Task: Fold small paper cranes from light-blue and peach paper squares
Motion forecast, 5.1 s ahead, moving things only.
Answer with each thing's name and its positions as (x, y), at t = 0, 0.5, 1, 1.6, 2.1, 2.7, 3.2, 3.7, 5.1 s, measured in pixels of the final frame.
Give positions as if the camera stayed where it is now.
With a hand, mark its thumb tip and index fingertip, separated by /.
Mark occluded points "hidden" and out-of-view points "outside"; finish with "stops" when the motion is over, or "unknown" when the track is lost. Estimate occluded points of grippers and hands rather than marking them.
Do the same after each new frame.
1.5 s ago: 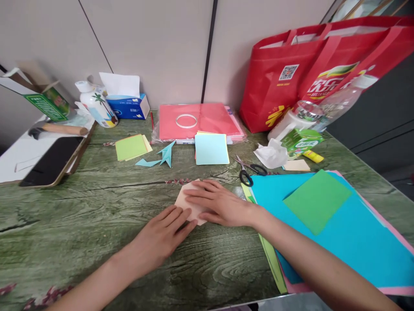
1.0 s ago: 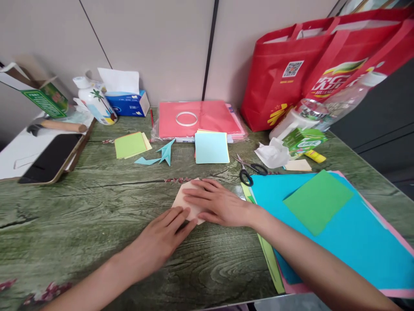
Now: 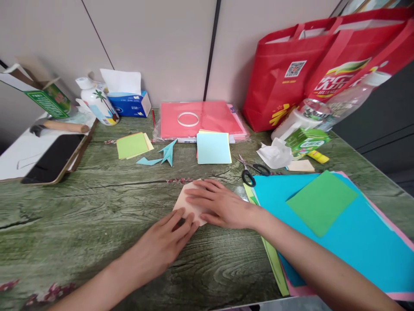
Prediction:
peach origami paper: (191, 203) (192, 203) (191, 204) (191, 205) (190, 205) (190, 206) (191, 208) (199, 221) (195, 219)
left hand: (174, 243)/(198, 225) (171, 237)/(197, 224) (172, 240)/(196, 224) (183, 252)/(197, 226) (178, 251)/(196, 227) (183, 251)/(194, 225) (186, 248)/(194, 226) (167, 245)/(192, 231) (165, 239)/(184, 226)

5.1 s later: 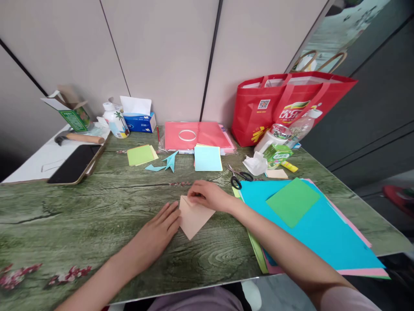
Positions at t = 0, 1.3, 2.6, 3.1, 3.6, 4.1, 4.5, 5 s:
peach origami paper: (193, 213) (192, 203) stops
left hand: (169, 230)/(184, 220) (188, 213)/(191, 212) (180, 217)/(189, 213) (176, 218)/(188, 213) (173, 221)/(188, 211) (174, 221)/(188, 213) (173, 221)/(188, 212) (186, 227)/(195, 217)
right hand: (191, 199)/(190, 200) (190, 222)/(195, 213) (198, 217)/(191, 213) (198, 218)/(192, 215) (198, 221)/(190, 215) (198, 221)/(189, 214) (198, 222)/(190, 216) (198, 223)/(190, 195)

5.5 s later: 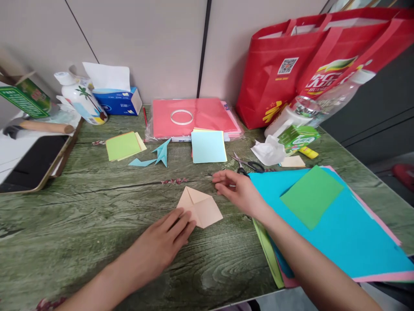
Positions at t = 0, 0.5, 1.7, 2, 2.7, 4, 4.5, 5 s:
peach origami paper: (197, 206) (194, 207) (193, 207) (196, 208) (195, 215) (197, 216) stops
left hand: (174, 239)/(196, 226) (171, 244)/(196, 227) (183, 240)/(196, 226) (187, 240)/(194, 227) (173, 236)/(183, 232) (170, 234)/(180, 228) (175, 239)/(183, 229) (188, 248)/(197, 230)
right hand: (216, 186)/(212, 179) (205, 197)/(201, 192) (208, 228)/(203, 232) (212, 244)/(202, 236) (212, 247)/(201, 238) unknown

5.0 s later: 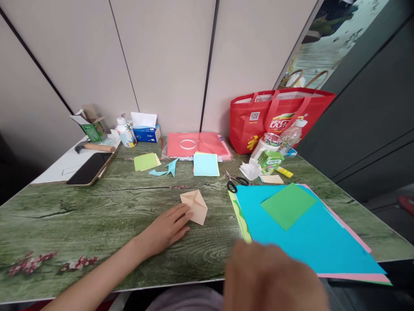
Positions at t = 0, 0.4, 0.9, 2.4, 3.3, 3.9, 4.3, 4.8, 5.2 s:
right hand: (216, 271)/(213, 276) (207, 218)/(199, 212) (202, 219)/(198, 209) (202, 206)/(197, 205) (204, 219)/(193, 211) (203, 218)/(193, 211) (203, 217)/(193, 211) (202, 216)/(192, 210) (205, 211)/(199, 212)

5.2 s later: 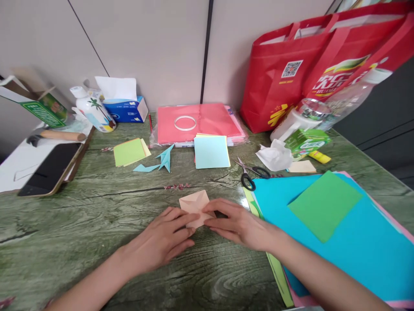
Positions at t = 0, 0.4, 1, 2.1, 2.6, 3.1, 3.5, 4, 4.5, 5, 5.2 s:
left hand: (191, 242)/(196, 235) (192, 239)/(193, 237) (192, 239)/(193, 238) (190, 241)/(194, 239) (188, 242)/(196, 235) (187, 240)/(196, 234) (188, 225)/(197, 206) (184, 221)/(193, 206) (188, 228)/(197, 209) (185, 225)/(195, 215) (186, 228)/(197, 215)
right hand: (214, 230)/(206, 229) (217, 230)/(214, 233) (215, 227)/(210, 226) (221, 228)/(222, 237) (222, 223)/(220, 230) (218, 226)/(222, 233) (216, 220)/(207, 213) (214, 219)/(202, 208) (215, 220)/(199, 214) stops

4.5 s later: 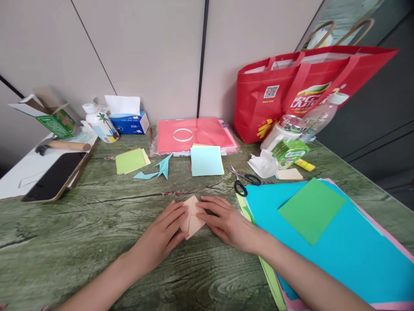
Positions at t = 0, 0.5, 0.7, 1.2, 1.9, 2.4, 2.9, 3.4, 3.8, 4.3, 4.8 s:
peach origami paper: (191, 216) (191, 216) (192, 218) (192, 223) (197, 218) (201, 224) (198, 230) (199, 227) (200, 217) stops
left hand: (184, 232)/(193, 213) (182, 228)/(191, 219) (183, 232)/(193, 218) (180, 229)/(187, 226) (192, 219)/(195, 204) (196, 220)/(194, 202) (197, 221)/(200, 228) (199, 223)/(204, 223) (193, 216)/(201, 216) (188, 217)/(188, 202) (196, 235)/(198, 233)
right hand: (211, 224)/(195, 217) (211, 223)/(197, 218) (211, 223)/(196, 218) (204, 227)/(201, 221) (207, 221)/(202, 213) (211, 217)/(202, 213) (204, 240)/(194, 217) (208, 232)/(206, 223) (210, 229)/(203, 221) (209, 237)/(201, 235) (207, 238)/(202, 239)

